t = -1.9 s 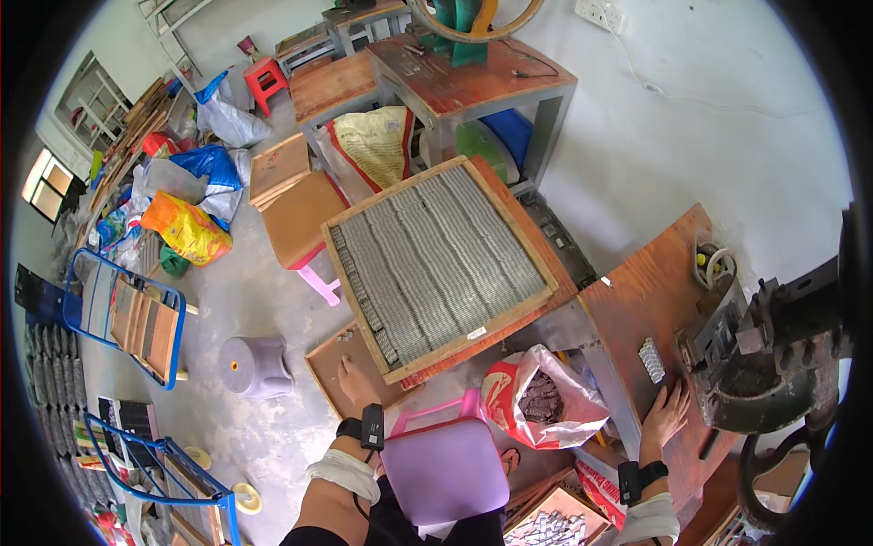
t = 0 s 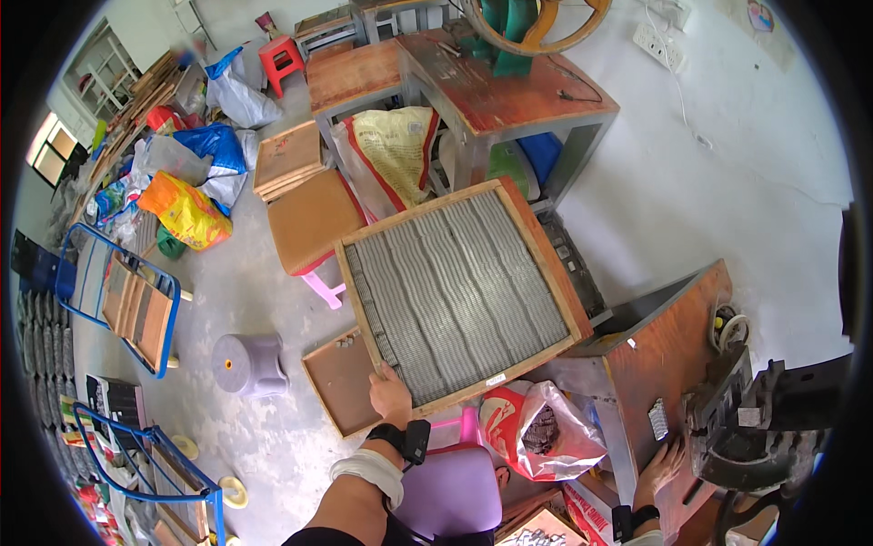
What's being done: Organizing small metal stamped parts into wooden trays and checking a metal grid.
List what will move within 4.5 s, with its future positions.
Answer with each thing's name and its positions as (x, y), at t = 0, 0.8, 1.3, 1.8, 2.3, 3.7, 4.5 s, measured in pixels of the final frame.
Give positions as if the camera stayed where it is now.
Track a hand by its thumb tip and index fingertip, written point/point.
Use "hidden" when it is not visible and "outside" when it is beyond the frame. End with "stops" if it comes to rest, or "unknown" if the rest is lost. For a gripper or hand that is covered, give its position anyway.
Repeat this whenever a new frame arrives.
shiny stack of stamped metal parts: (657, 419) (657, 419) (657, 419) (657, 419) (651, 407) (612, 493) outside
left hand: (385, 362)/(383, 379) (382, 355)/(374, 365) (375, 353)/(367, 360) (375, 352)/(369, 364) (377, 358)/(372, 370) (384, 347)/(375, 357) (359, 478)/(354, 471)
right hand: (666, 445)/(680, 437) (660, 448)/(678, 440) (659, 447)/(676, 439) (660, 447)/(675, 438) (652, 427)/(666, 409) (602, 498)/(605, 491) outside

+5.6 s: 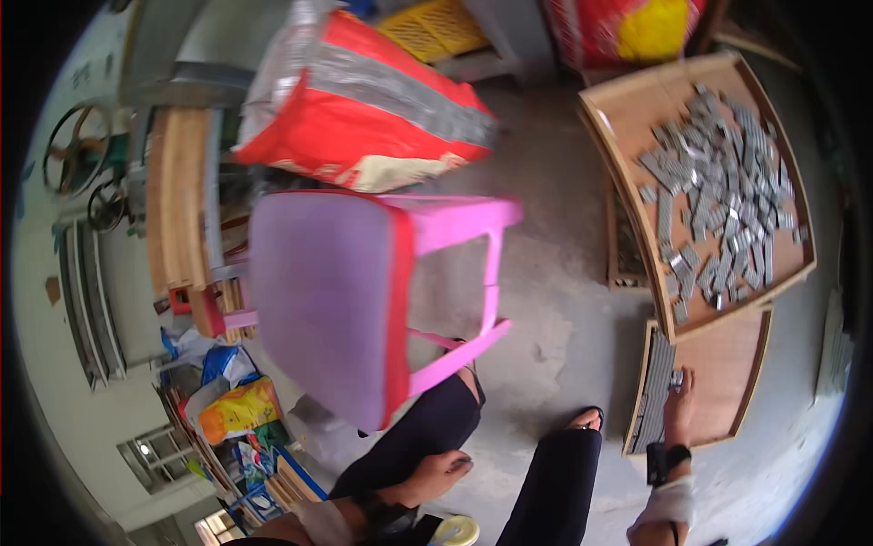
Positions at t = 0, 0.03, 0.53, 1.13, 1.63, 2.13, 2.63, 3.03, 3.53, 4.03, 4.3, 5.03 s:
wooden tray filled with rows of metal parts: (155, 202) (155, 202) (155, 202) (155, 202) (155, 202) (155, 202) (169, 219) (186, 212) (177, 218) (164, 227) (163, 231) (185, 234)
left hand: (465, 467)/(461, 460) (464, 469)/(460, 463) (321, 474)/(329, 467) outside (337, 517)/(345, 510) (253, 478)/(261, 475) (188, 327)/(206, 327) (190, 296)/(210, 305) (184, 302)/(201, 309) (166, 307)/(178, 315) (177, 319)/(193, 330) (182, 319)/(199, 328)
right hand: (671, 390)/(675, 368) (663, 391)/(668, 373) (506, 466)/(524, 442) (472, 322)/(490, 286) (477, 418)/(501, 380) (241, 299)/(260, 270) (157, 130)/(156, 117) (173, 126)/(181, 111) (175, 125)/(180, 112) (176, 121)/(182, 110) (165, 144)/(168, 132) (164, 137)/(168, 133)

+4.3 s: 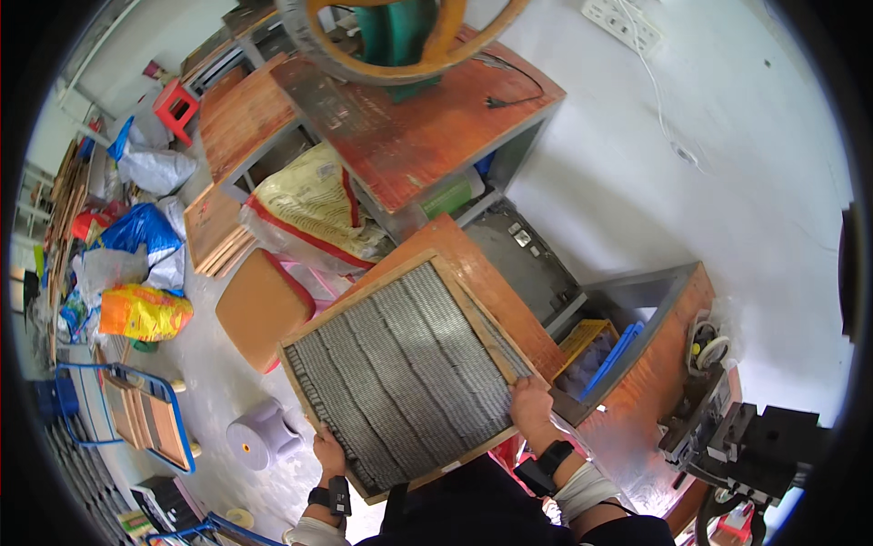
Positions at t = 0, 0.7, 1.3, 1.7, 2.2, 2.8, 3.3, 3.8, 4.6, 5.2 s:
left hand: (324, 424)/(328, 434) (319, 415)/(322, 423) (344, 442)/(346, 441) (336, 444)/(339, 439) (319, 460)/(323, 457) (344, 453)/(347, 450) (339, 458)/(341, 456) (341, 457)/(342, 456) (347, 461)/(354, 455) (340, 477)/(343, 465)
right hand: (511, 390)/(521, 386) (521, 404)/(523, 395) (487, 495)/(489, 492) (492, 505)/(493, 504) (490, 477)/(498, 464) (466, 445)/(482, 413) (480, 435)/(488, 412) (482, 432)/(487, 411) (480, 434)/(487, 410) (489, 441)/(497, 418)

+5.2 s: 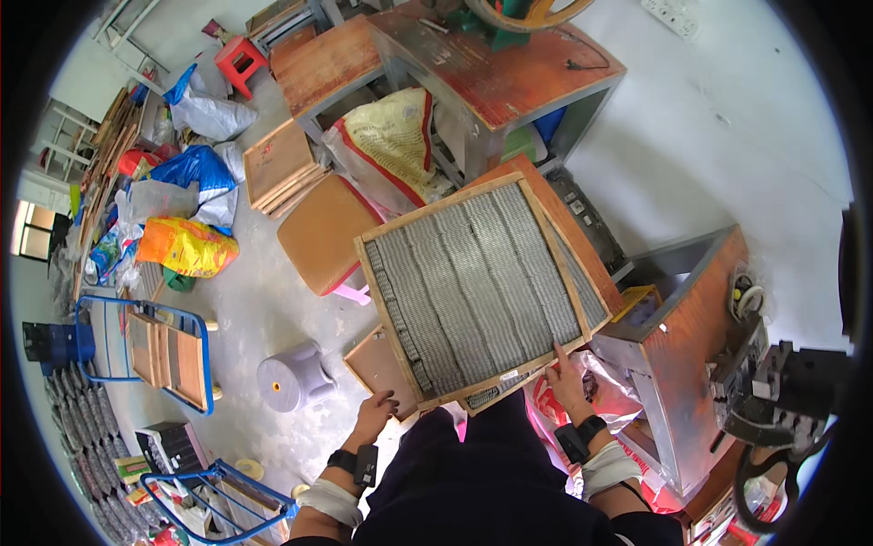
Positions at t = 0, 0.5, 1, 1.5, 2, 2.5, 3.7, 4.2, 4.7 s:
left hand: (390, 403)/(394, 392) (338, 435)/(344, 425) (415, 412)/(421, 401) (445, 460)/(453, 451) (442, 513)/(448, 503) (456, 536)/(461, 527) (450, 541)/(454, 532) (454, 544)/(458, 535) (445, 545)/(448, 533)
right hand: (550, 369)/(560, 345) (501, 493)/(506, 486) (438, 527)/(438, 523) (402, 528)/(402, 523) (396, 545)/(396, 541) outside outside outside outside

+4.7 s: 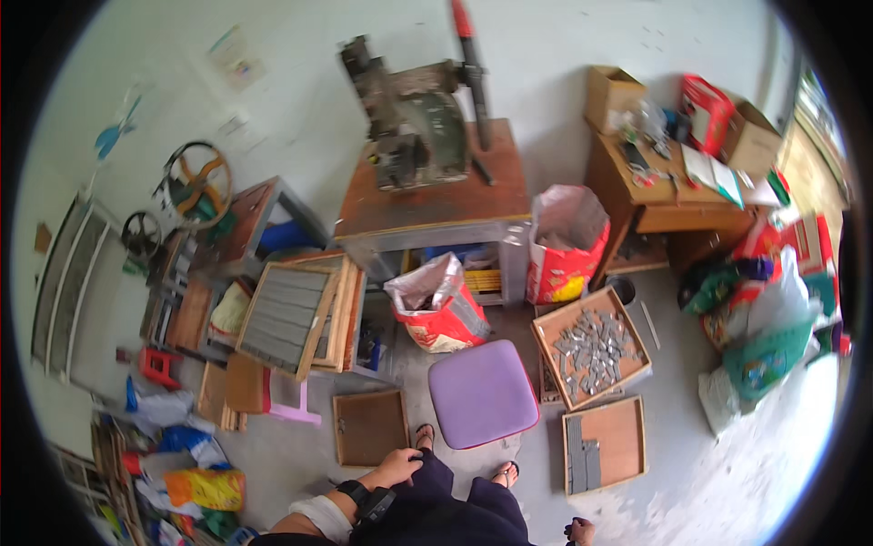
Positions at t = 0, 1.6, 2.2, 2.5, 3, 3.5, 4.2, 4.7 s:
wooden tray filled with rows of metal parts: (286, 314) (286, 314) (308, 322) (296, 316) (288, 317) (305, 331) (309, 334) (295, 318)
left hand: (422, 464)/(422, 456) (297, 382)/(321, 387) (317, 398)/(335, 395) (304, 389)/(322, 393) (287, 395)/(306, 411) (292, 398)/(312, 414) (294, 396)/(310, 411) (285, 383)/(303, 391)
right hand: (573, 520)/(571, 517) (442, 379)/(444, 379) (392, 309)/(395, 301) (366, 281)/(373, 277) (354, 295)/(361, 291) (372, 302)/(377, 301) (358, 311)/(361, 309) (354, 282)/(362, 281)

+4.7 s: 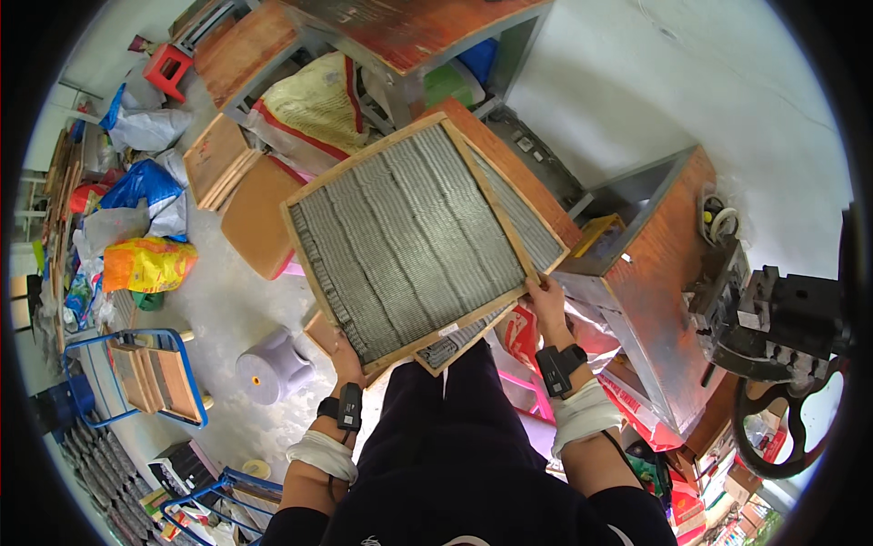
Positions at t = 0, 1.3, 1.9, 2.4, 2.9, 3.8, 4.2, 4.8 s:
small row of dark metal pieces: hidden hidden (464, 363) (408, 386) (405, 359) (400, 341) (400, 340) (398, 363)
left hand: (333, 328)/(348, 335) (381, 396)/(381, 401) (464, 372)/(464, 358) (415, 385)/(418, 396) (387, 366)/(393, 365) (384, 345)/(389, 350) (381, 344)/(390, 351) (377, 365)/(381, 362)
right hand: (528, 281)/(532, 276) (561, 351)/(562, 351) (457, 375)/(458, 357) (409, 383)/(397, 367) (417, 356)/(415, 345) (417, 333)/(422, 331) (419, 332)/(424, 330) (411, 363)/(413, 356)

